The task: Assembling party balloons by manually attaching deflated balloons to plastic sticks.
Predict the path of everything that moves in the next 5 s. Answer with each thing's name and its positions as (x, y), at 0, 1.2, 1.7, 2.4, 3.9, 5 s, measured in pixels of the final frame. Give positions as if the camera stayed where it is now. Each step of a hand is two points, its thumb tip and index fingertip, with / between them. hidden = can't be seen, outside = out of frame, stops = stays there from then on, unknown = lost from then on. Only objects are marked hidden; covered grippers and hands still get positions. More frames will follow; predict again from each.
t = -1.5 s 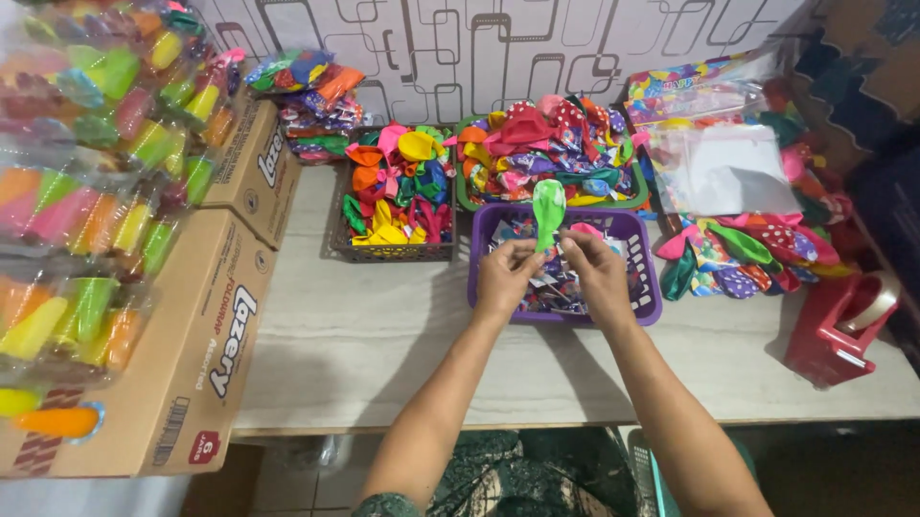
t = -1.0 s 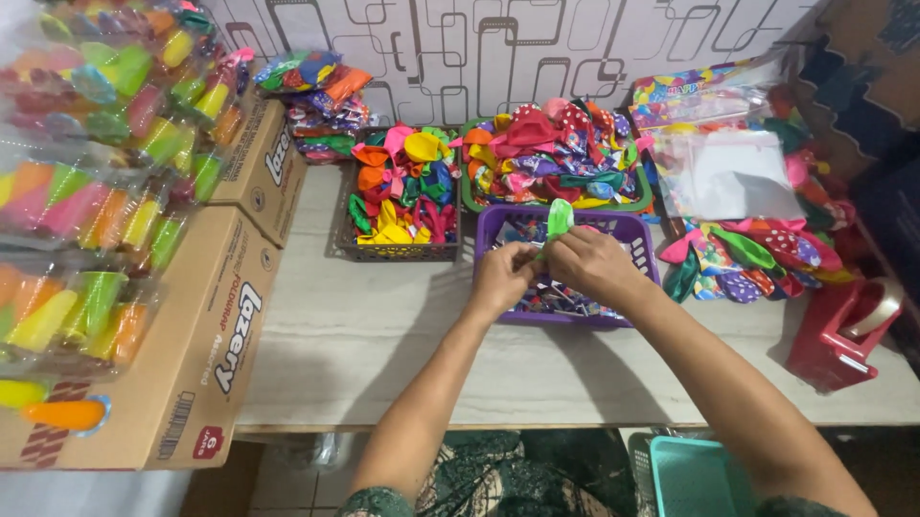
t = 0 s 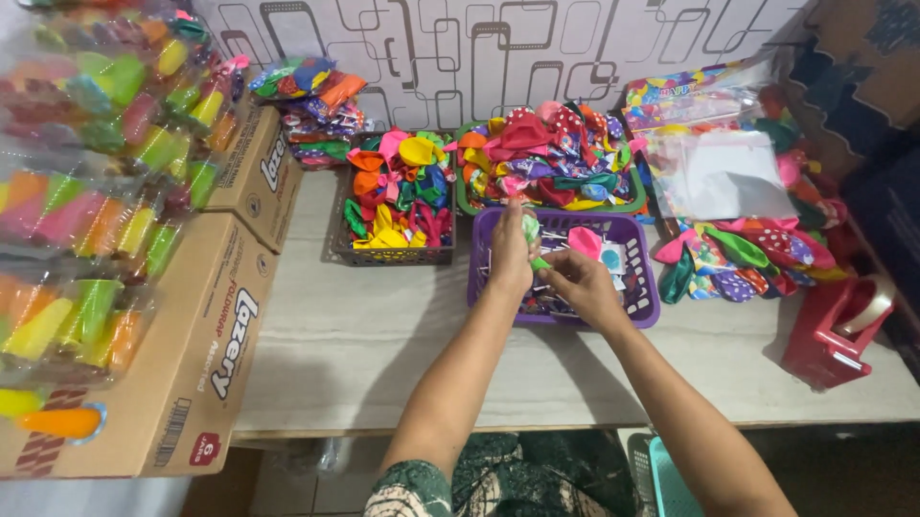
light green balloon: (532, 237) (535, 126) stops
yellow balloon: hidden hidden hidden hidden (503, 242) (525, 246)
left hand: (512, 201)/(535, 217) (500, 144)/(497, 113) (391, 191)/(391, 174) (411, 209)/(412, 212) (492, 232)/(502, 220) (542, 247)/(535, 236)
right hand: (536, 276)/(538, 261) (591, 139)/(606, 119) (579, 151)/(583, 136) (580, 212)/(575, 202) (563, 229)/(560, 226) (548, 255)/(554, 246)

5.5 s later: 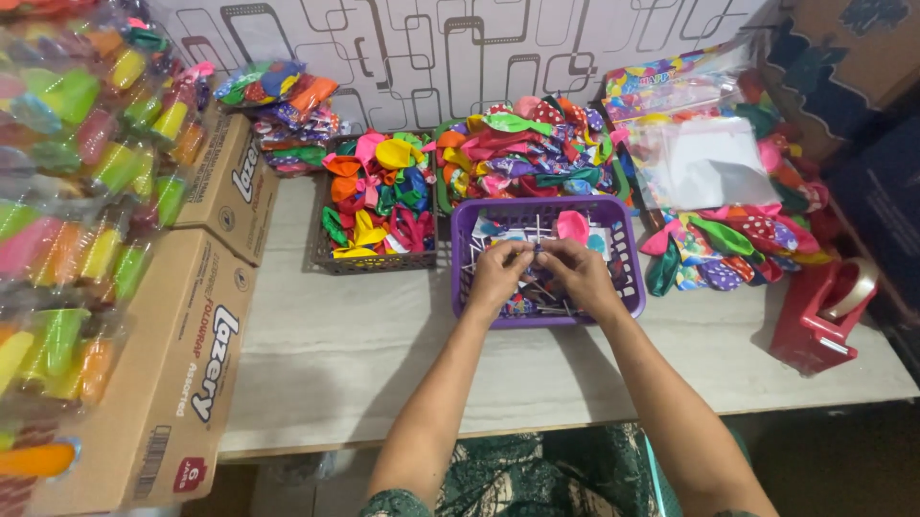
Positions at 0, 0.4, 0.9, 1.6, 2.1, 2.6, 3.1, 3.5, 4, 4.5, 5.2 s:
yellow balloon: (517, 247) (521, 249) (514, 222) (523, 226) (525, 218) (522, 217) (531, 214) (539, 210) (548, 210) (549, 199) (545, 200)
left hand: (532, 251)/(534, 243) (514, 242)/(520, 230) (511, 227)/(504, 208) (531, 235)/(516, 208) (536, 243)/(519, 205) (534, 239)/(506, 201) (537, 253)/(536, 245) (530, 246)/(532, 255) (537, 259)/(536, 261) (547, 253)/(533, 241) (530, 247)/(525, 242)
right hand: (536, 257)/(538, 245) (554, 245)/(552, 242) (545, 271)/(545, 260) (544, 262)/(544, 251) (538, 267)/(542, 246) (535, 261)/(534, 244) (542, 260)/(545, 255) (546, 257)/(549, 252) (547, 253)/(550, 254) (548, 240)/(548, 242) (549, 243)/(544, 240)

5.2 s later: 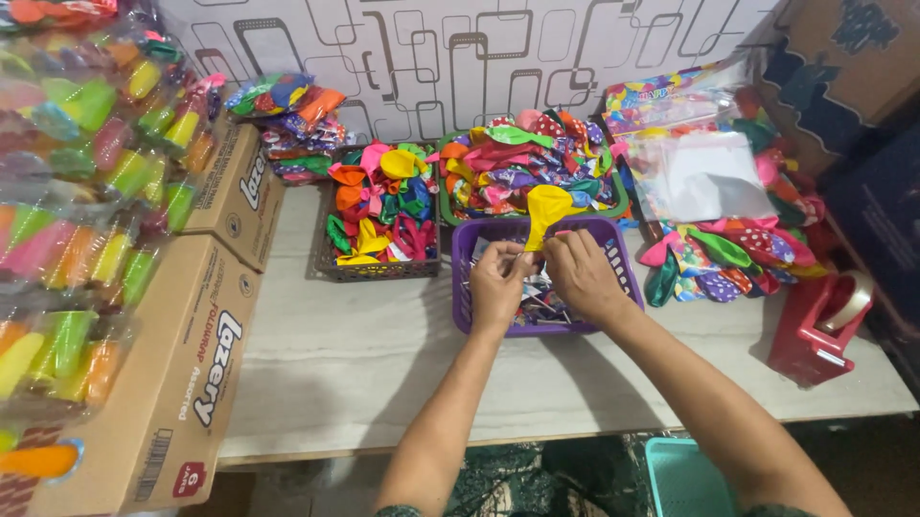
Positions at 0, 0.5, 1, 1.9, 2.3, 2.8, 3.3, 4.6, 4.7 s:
yellow balloon: (545, 211) (525, 214) (511, 218) (509, 227) (509, 229) (516, 200) (516, 130) (502, 134) (502, 134)
left hand: (530, 256)/(525, 251) (513, 258)/(511, 253) (524, 270)/(521, 259) (503, 219)/(500, 206) (493, 217)/(491, 210) (491, 199)/(480, 180) (494, 130)/(498, 121) (385, 233)/(374, 235) (367, 225)/(366, 243)
right hand: (548, 253)/(544, 249) (539, 260)/(543, 254) (532, 254)/(527, 253) (536, 256)/(535, 248) (543, 253)/(544, 242) (566, 206)/(568, 202) (563, 139)/(562, 128) (480, 236)/(477, 224) (473, 239)/(470, 227)

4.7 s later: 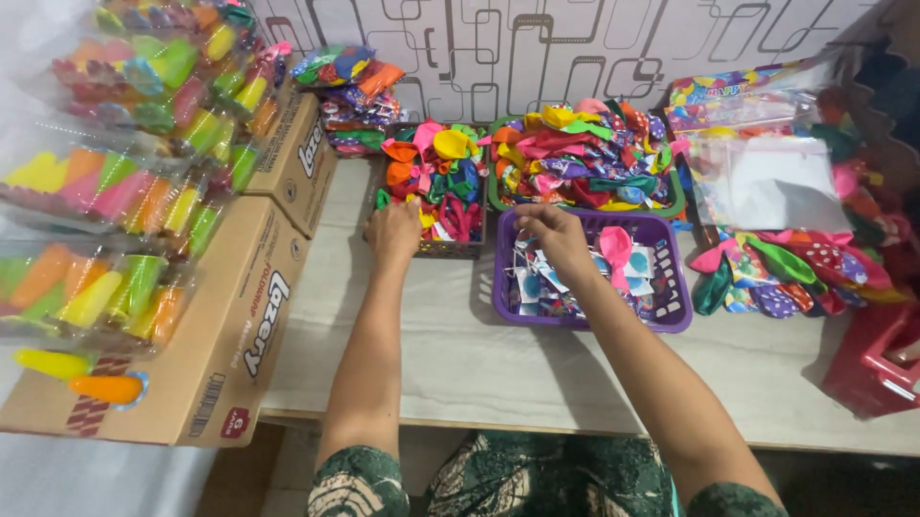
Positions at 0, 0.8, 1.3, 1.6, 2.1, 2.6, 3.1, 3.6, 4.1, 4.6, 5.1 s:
yellow balloon: (414, 205) (549, 234) (527, 224) (514, 216) (526, 225) (516, 223) (548, 224) (548, 219) (558, 226) (536, 203) (550, 211)
white plastic stick with tag: hidden hidden hidden hidden hidden hidden (578, 222) (579, 222) (588, 224) (558, 235) (562, 241)
left hand: (415, 198)/(412, 216) (537, 262)/(537, 246) (536, 232)/(531, 221) (531, 226)/(523, 222) (539, 227)/(528, 225) (529, 225)/(517, 221) (558, 232)/(547, 225) (568, 235)/(558, 228) (559, 228)/(553, 223) (541, 201)/(535, 199) (565, 222)/(551, 206)
right hand: (521, 221)/(519, 209) (563, 218)/(560, 200) (557, 263)/(551, 246) (571, 230)/(579, 223) (576, 246)/(575, 230) (540, 241)/(547, 236) (587, 242)/(576, 233) (575, 243)/(580, 227) (586, 240)/(585, 235) (566, 255)/(568, 246) (568, 253)/(569, 243)

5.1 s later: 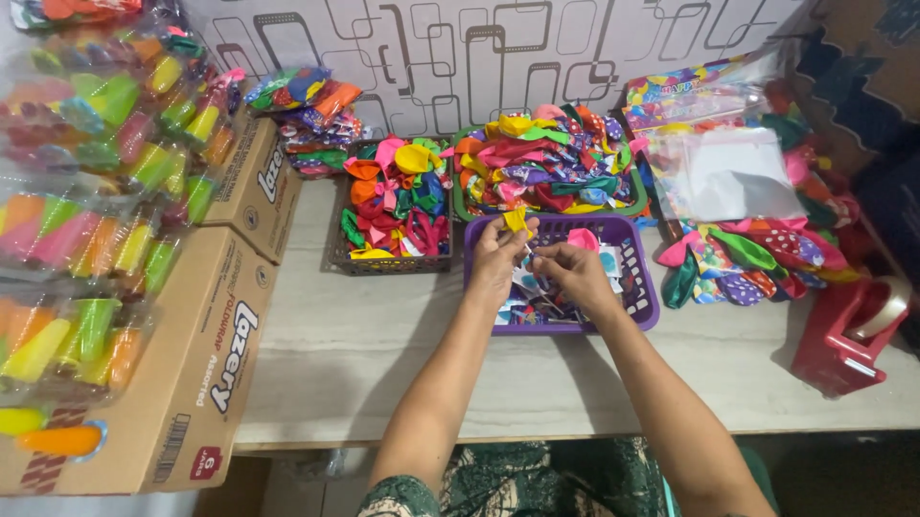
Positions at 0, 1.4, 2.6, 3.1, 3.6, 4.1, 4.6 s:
yellow balloon: (515, 220) (526, 228) (537, 220) (543, 216) (553, 209) (554, 221) (541, 211)
left hand: (529, 230)/(515, 215) (538, 247)/(506, 201) (535, 251)/(531, 243) (540, 247)/(537, 251) (549, 257)/(538, 234) (537, 258)/(535, 245) (527, 247)/(523, 236)
right hand: (535, 260)/(535, 250) (536, 257)/(547, 242) (542, 252)/(547, 245) (549, 251)/(551, 249) (547, 243)/(552, 241) (544, 249)/(543, 247) (542, 245)/(544, 244)

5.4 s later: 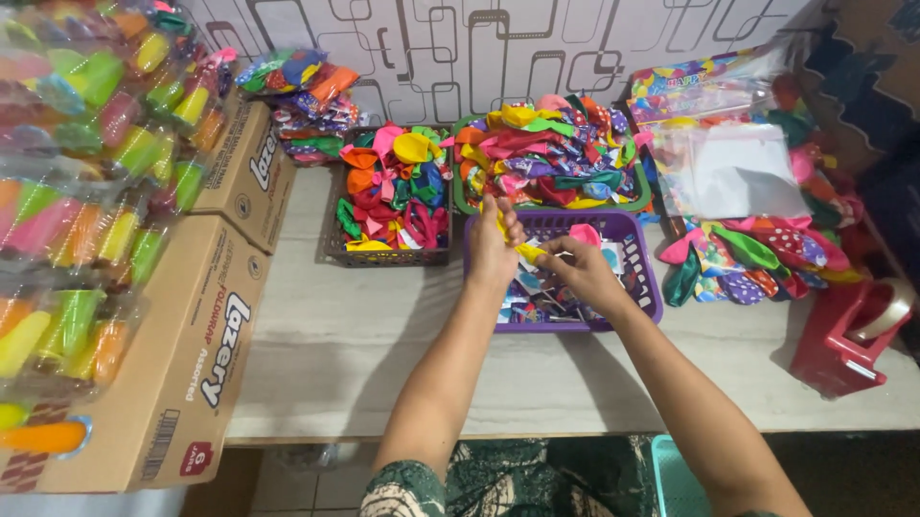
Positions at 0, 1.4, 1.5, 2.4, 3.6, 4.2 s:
yellow balloon: (520, 244) (521, 152) stops
white plastic stick with tag: hidden hidden hidden (525, 255) (535, 227) (527, 224)
left hand: (484, 194)/(504, 206) (516, 174)/(500, 137) (518, 185)/(501, 142) (489, 245)/(502, 234) (526, 247)/(531, 231) (519, 244)/(507, 228)
right hand: (536, 255)/(535, 249) (565, 154)/(559, 145) (571, 156)/(561, 147) (526, 262)/(519, 254) (533, 235)/(535, 236) (522, 246)/(527, 234)

